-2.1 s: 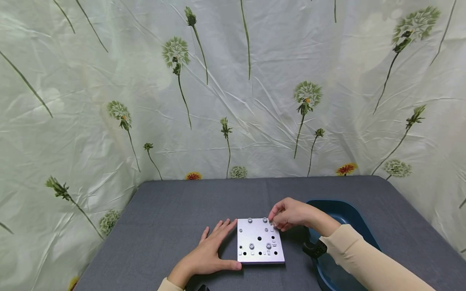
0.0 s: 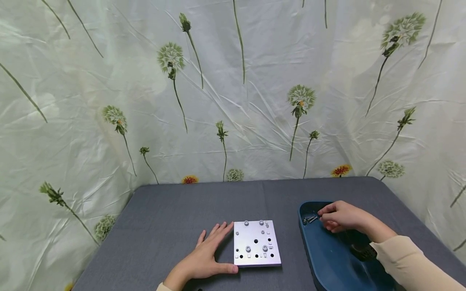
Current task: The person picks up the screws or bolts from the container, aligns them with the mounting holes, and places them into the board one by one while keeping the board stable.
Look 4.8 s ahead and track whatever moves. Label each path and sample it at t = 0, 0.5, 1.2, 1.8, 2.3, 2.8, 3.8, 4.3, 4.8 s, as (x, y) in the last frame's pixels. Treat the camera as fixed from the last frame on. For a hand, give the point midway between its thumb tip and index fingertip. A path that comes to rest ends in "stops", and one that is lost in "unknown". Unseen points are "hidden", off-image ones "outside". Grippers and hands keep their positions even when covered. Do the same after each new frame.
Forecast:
small silver screw: (313, 219) (313, 219) (313, 220) (311, 226) (313, 227) (315, 230) (313, 223) stops
right hand: (320, 218) (320, 221) (318, 221) (318, 227) (318, 231) (317, 231) (317, 232) (319, 227) (316, 225)

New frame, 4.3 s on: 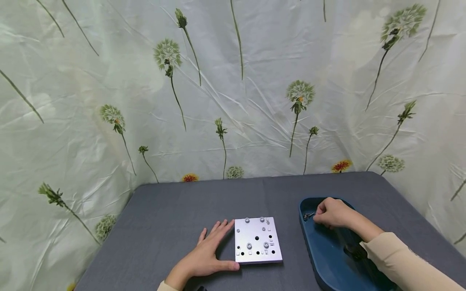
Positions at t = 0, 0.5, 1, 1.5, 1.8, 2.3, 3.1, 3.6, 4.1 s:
small silver screw: (313, 216) (311, 216) (307, 214) (300, 211) (295, 213) (285, 221) (274, 231) (271, 233) (269, 235)
right hand: (319, 223) (316, 221) (309, 215) (300, 212) (293, 215) (284, 223) (273, 232) (270, 237) (269, 238)

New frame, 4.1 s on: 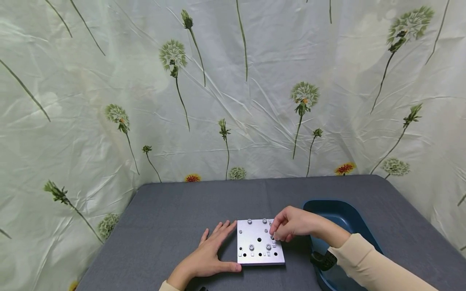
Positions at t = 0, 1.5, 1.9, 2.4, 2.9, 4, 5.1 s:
right hand: (272, 240) (272, 240) (274, 234) (290, 219) (307, 213) (314, 222) (319, 227)

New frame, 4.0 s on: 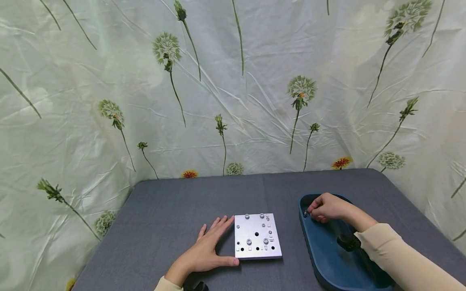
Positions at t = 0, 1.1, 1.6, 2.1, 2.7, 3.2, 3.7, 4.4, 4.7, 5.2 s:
small silver screw: (309, 213) hidden hidden hidden hidden hidden hidden (251, 232) (243, 237) (239, 240)
right hand: (311, 216) (316, 221) (316, 221) (317, 220) (307, 217) (293, 213) (271, 216) (248, 231) (241, 236) (237, 240)

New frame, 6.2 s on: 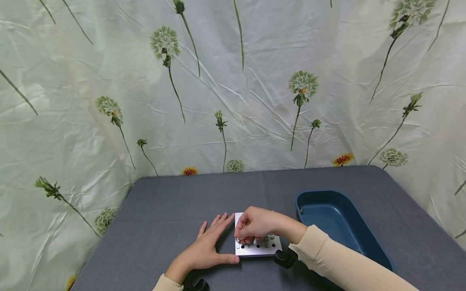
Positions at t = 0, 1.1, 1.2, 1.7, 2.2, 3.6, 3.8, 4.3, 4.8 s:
right hand: (236, 241) (237, 240) (237, 239) (250, 225) (290, 206) (299, 214) stops

